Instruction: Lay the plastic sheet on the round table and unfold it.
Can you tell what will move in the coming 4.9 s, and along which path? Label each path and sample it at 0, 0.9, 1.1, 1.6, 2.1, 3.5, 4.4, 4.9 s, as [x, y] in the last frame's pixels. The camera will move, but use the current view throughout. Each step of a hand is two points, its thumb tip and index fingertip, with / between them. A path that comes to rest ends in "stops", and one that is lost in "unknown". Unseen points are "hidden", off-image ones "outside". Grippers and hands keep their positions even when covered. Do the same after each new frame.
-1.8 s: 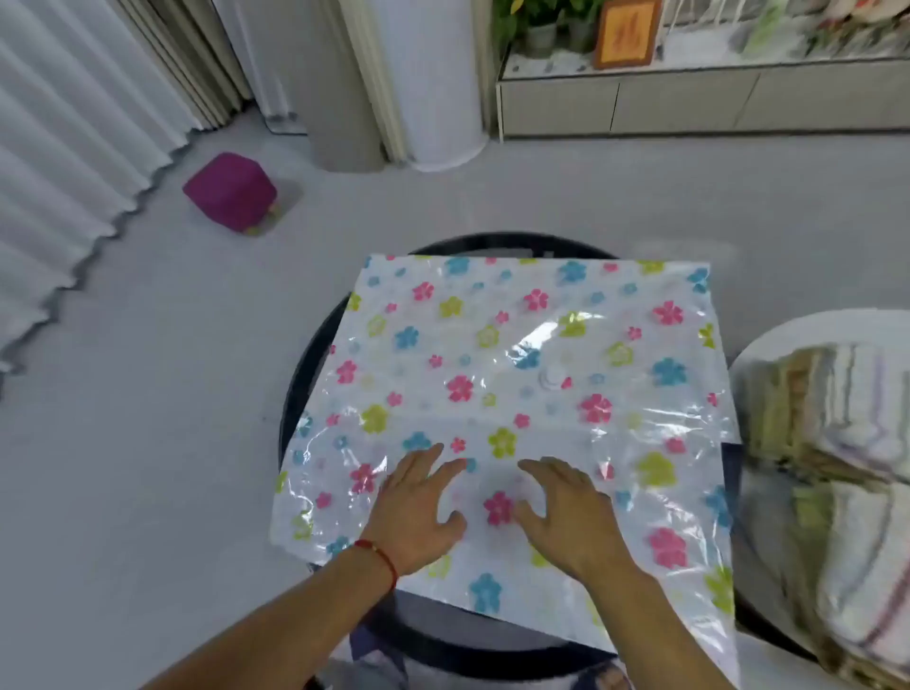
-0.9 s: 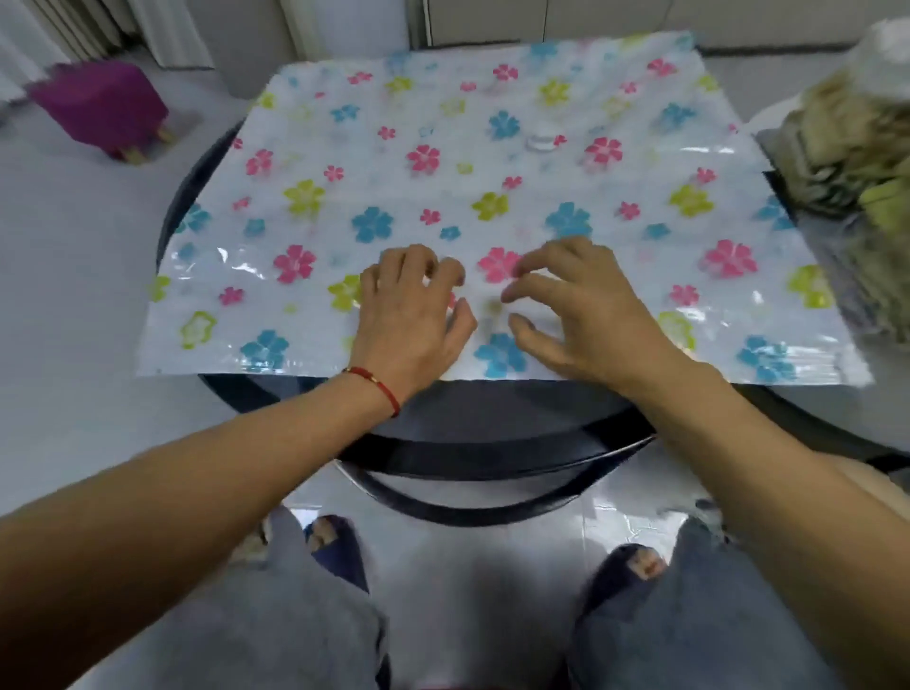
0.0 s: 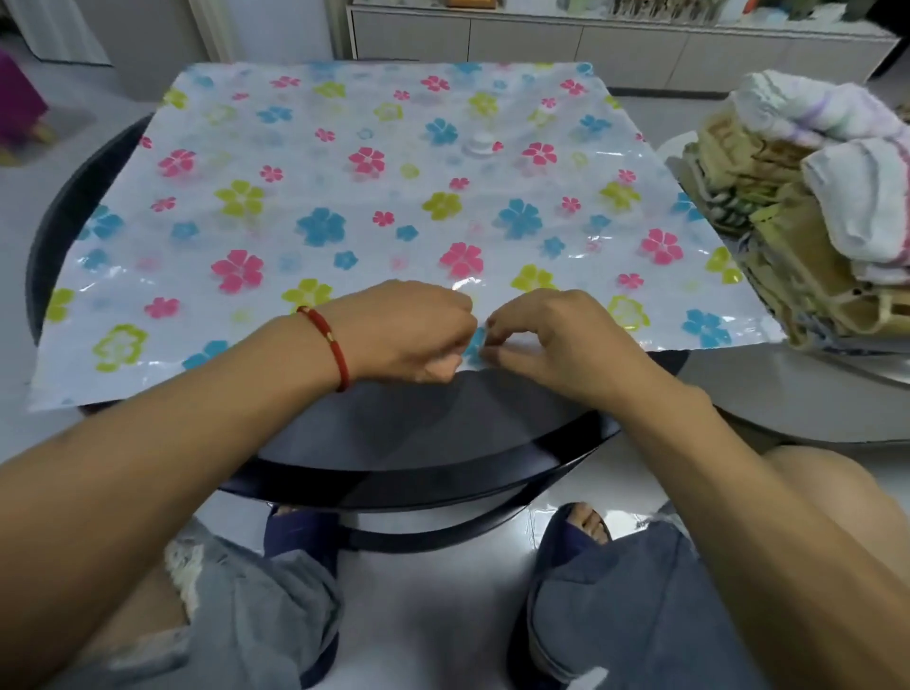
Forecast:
floral plastic storage bag: [398, 206] [395, 181] [400, 181] [402, 183] [412, 182] [427, 152] [444, 126] [458, 117]
left hand: [446, 357]/[440, 357] [459, 286]/[453, 293] [463, 285]/[461, 293] [469, 280]/[461, 294] [465, 281]/[463, 275] [445, 214]/[496, 242] [469, 274]/[554, 148] [461, 260]/[537, 119]
right hand: [488, 349]/[492, 345] [479, 304]/[473, 329] [480, 304]/[477, 329] [486, 311]/[482, 335] [478, 324]/[476, 308] [536, 341]/[538, 287] [650, 349]/[615, 321] [655, 336]/[651, 303]

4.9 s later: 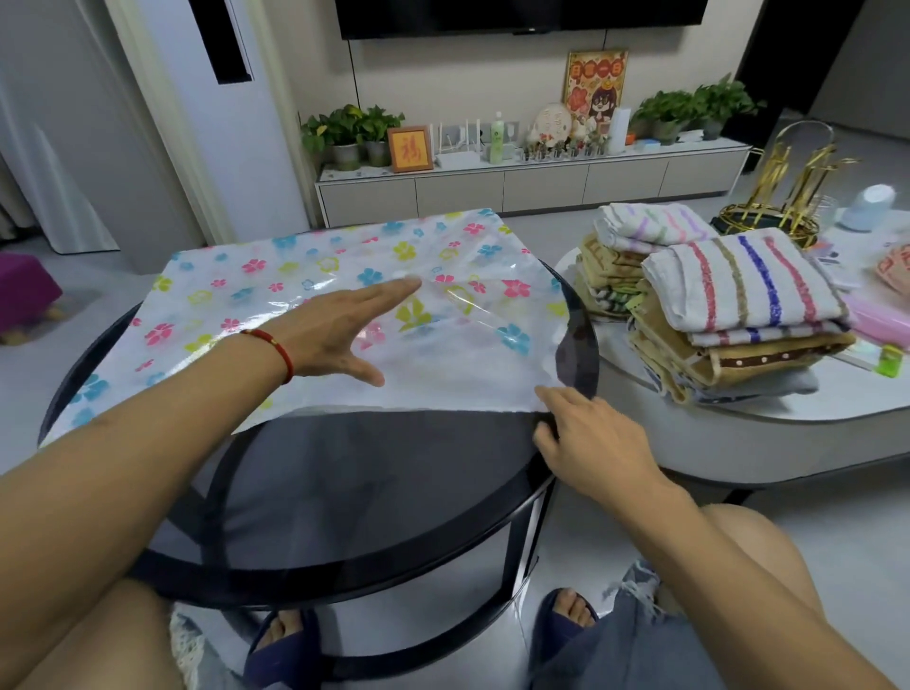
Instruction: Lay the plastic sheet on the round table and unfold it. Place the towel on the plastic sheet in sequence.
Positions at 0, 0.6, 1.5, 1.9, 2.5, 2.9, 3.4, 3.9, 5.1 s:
floral plastic storage bag: [363, 285] [356, 303] [371, 338] [371, 336] [374, 337] [380, 342] [373, 353] [379, 336] [389, 329]
white towel with red, brown and blue stripes: [744, 285] [744, 285] [744, 285] hidden hidden hidden hidden hidden [712, 280]
left hand: [382, 380]/[417, 279] [335, 366]/[415, 316] [249, 363]/[307, 299] [254, 407]/[298, 355] [204, 405]/[252, 364] [204, 389]/[228, 315] [145, 357]/[187, 294] [180, 375]/[253, 320] [401, 280]/[386, 204]
right hand: [543, 417]/[541, 390] [403, 426]/[392, 423] [365, 482]/[347, 483] [301, 449]/[273, 433] [275, 445]/[231, 419] [223, 497]/[203, 464] [221, 532]/[212, 551] [231, 473]/[219, 417] [742, 271]/[730, 254]

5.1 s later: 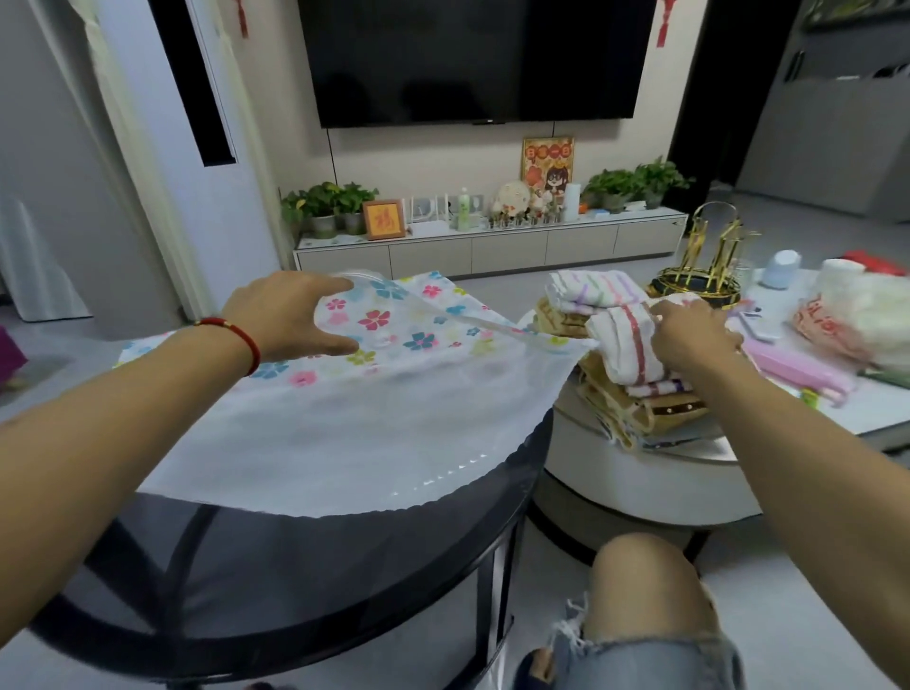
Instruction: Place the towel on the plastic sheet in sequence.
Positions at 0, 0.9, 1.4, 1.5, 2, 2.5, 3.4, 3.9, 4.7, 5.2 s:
floral plastic storage bag: [355, 391] [358, 396] [328, 396] [305, 389] [316, 392] [317, 385] [332, 354] [335, 382] [365, 383] [340, 379]
white towel with red, brown and blue stripes: [640, 339] [648, 337] [492, 370] [423, 410] [395, 410] [420, 367] [416, 321] stops
tan towel with brown dotted trim: [647, 403] [647, 403] [647, 403] [647, 403] [647, 403] [647, 403] [647, 403] [647, 403] [662, 370] [619, 360]
left hand: [366, 348]/[353, 282] [371, 349]/[357, 285] [356, 340]/[344, 271] [350, 337]/[343, 266] [351, 331]/[347, 260] [342, 326]/[344, 251] [334, 300]/[351, 229] [360, 312]/[358, 247] [370, 327]/[371, 258] [371, 314]/[367, 247]
right hand: [664, 330]/[655, 315] [658, 324]/[674, 292] [516, 344]/[502, 295] [437, 376]/[430, 333] [398, 436]/[407, 383] [381, 384]/[397, 358] [412, 355]/[400, 332] [595, 378]/[592, 362] [697, 352]/[696, 336] [633, 313]/[635, 283]

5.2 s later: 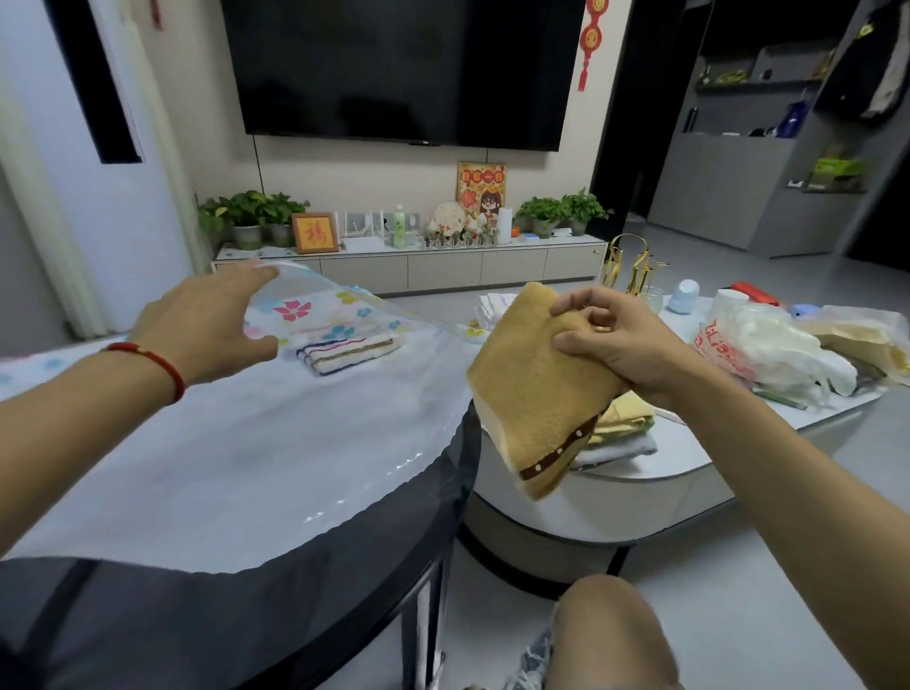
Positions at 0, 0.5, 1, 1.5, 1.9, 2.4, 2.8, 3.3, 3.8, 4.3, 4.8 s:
floral plastic storage bag: [242, 413] [206, 422] [233, 389] [247, 403] [231, 399] [255, 381] [224, 421] [269, 415] [260, 423] [217, 419] [211, 395]
tan towel with brown dotted trim: [540, 387] [318, 381] [306, 415] [242, 406] [211, 386] [239, 379] stops
yellow towel with orange pattern: [621, 413] [621, 413] [621, 413] [621, 413] [621, 413] [621, 413] [621, 413] [572, 383] [561, 378] [303, 431] [207, 449]
left hand: [280, 340]/[278, 266] [268, 333]/[267, 252] [256, 322]/[257, 242] [247, 325]/[253, 244] [234, 315]/[233, 238] [246, 320]/[238, 247] [273, 344]/[269, 278] [293, 340]/[279, 274] [283, 342]/[275, 265] [237, 329]/[251, 238] [196, 322]/[229, 235]
right hand: [551, 341]/[553, 313] [352, 364]/[364, 350] [288, 420]/[325, 394] [238, 442]/[249, 412] [224, 406]/[233, 387] [216, 397]/[225, 383] [446, 405]/[442, 402] [600, 389]/[594, 377] [581, 362]/[570, 337] [345, 374]/[325, 350] [268, 463]/[257, 426]

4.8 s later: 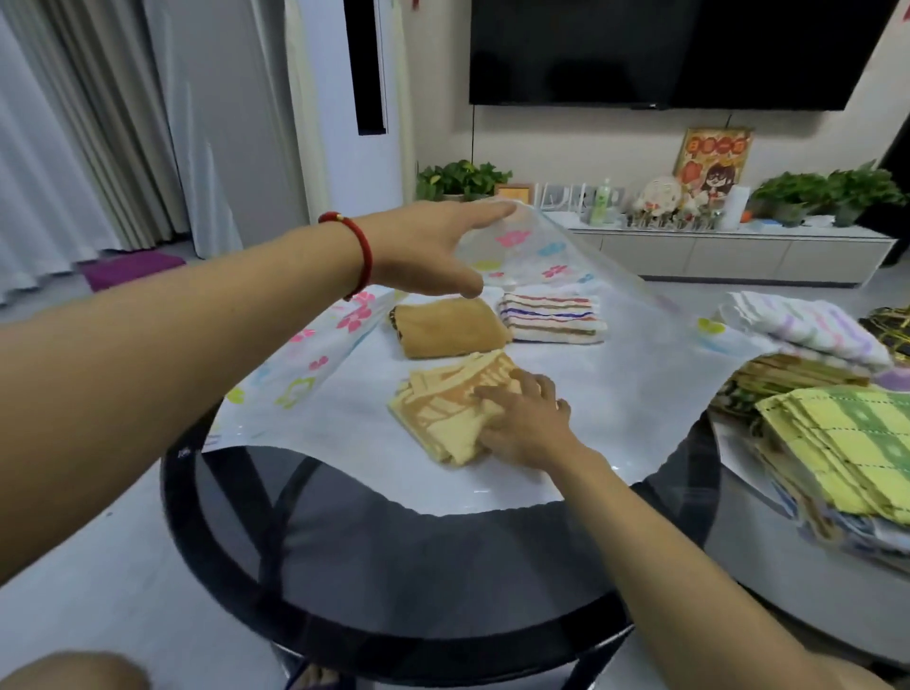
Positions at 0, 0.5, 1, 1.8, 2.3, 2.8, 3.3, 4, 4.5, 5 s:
floral plastic storage bag: [469, 356] [475, 371] [465, 366] [467, 374] [468, 372] [478, 384] [498, 402] [498, 400] [468, 391] [489, 390]
tan towel with brown dotted trim: [449, 326] [449, 326] [449, 326] [468, 328] [481, 343] stops
yellow towel with orange pattern: [452, 405] [328, 375] [315, 350] [346, 349] [354, 340] [402, 355] stops
green and yellow checked towel: [846, 444] [846, 444] [846, 444] [846, 444] [846, 444] [846, 444] [880, 452] [900, 451] [692, 472] [592, 407]
left hand: [473, 282]/[513, 195] [440, 290]/[488, 211] [426, 287]/[472, 207] [438, 289]/[481, 205] [433, 291]/[480, 211] [483, 297]/[518, 235] [597, 353]/[593, 305] [585, 352]/[595, 293] [555, 337]/[589, 263] [554, 310]/[592, 233]
right hand: [484, 429]/[475, 389] [334, 410]/[326, 391] [344, 395]/[327, 390] [482, 360]/[489, 351] [367, 378]/[377, 351] [462, 427]/[461, 414] [893, 449]/[905, 437] [893, 439]/[894, 413] [694, 386]/[656, 380] [560, 459]/[574, 409]

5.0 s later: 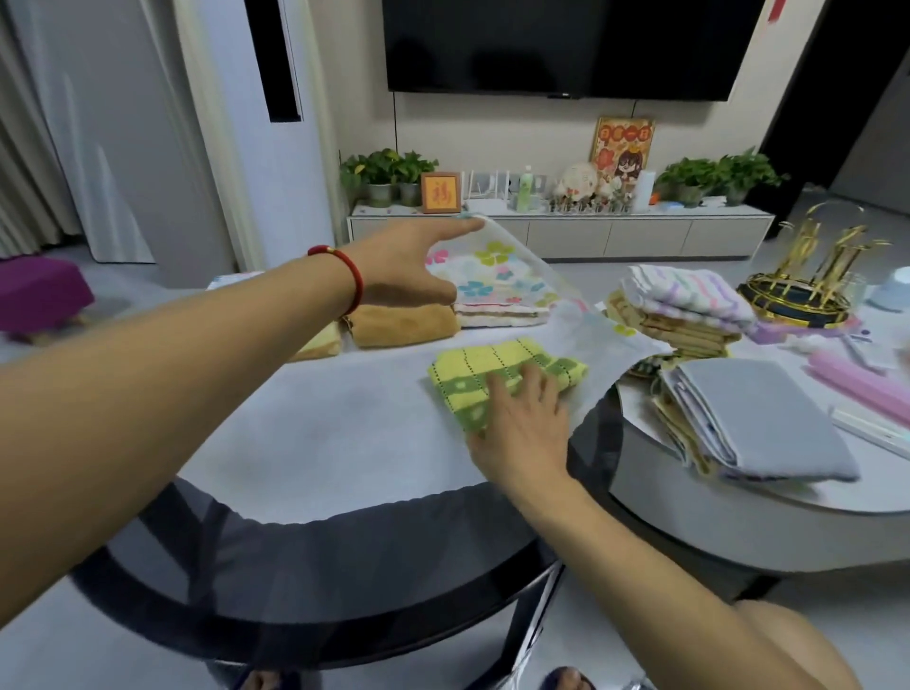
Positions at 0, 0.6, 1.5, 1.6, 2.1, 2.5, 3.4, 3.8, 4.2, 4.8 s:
floral plastic storage bag: [398, 370] [392, 380] [409, 386] [406, 386] [393, 381] [346, 375] [400, 371] stops
green and yellow checked towel: [500, 378] [522, 356] stops
grey towel: [761, 417] [761, 417] [747, 416] [748, 416] [817, 401] [446, 437] [397, 379] [398, 367] [411, 371] [411, 371]
yellow towel with orange lettering: [680, 430] [680, 430] [680, 430] [680, 430] [680, 430] [680, 430] [680, 430] [680, 430] [680, 430] [750, 419]
left hand: [454, 287]/[484, 211] [451, 303]/[483, 230] [503, 323]/[525, 263] [503, 322]/[524, 262] [468, 305]/[510, 249] [432, 277]/[481, 208] [424, 271]/[464, 202] [431, 279]/[470, 224] [500, 292]/[522, 247] [483, 272]/[511, 218]
right hand: [478, 431]/[490, 383] [497, 396]/[494, 362] [755, 423]/[766, 403] [755, 423]/[769, 400] [809, 374]/[804, 332] [465, 397]/[458, 366] [415, 414]/[413, 402] [440, 405]/[425, 382] [715, 373]/[714, 392] [742, 419]/[745, 387]

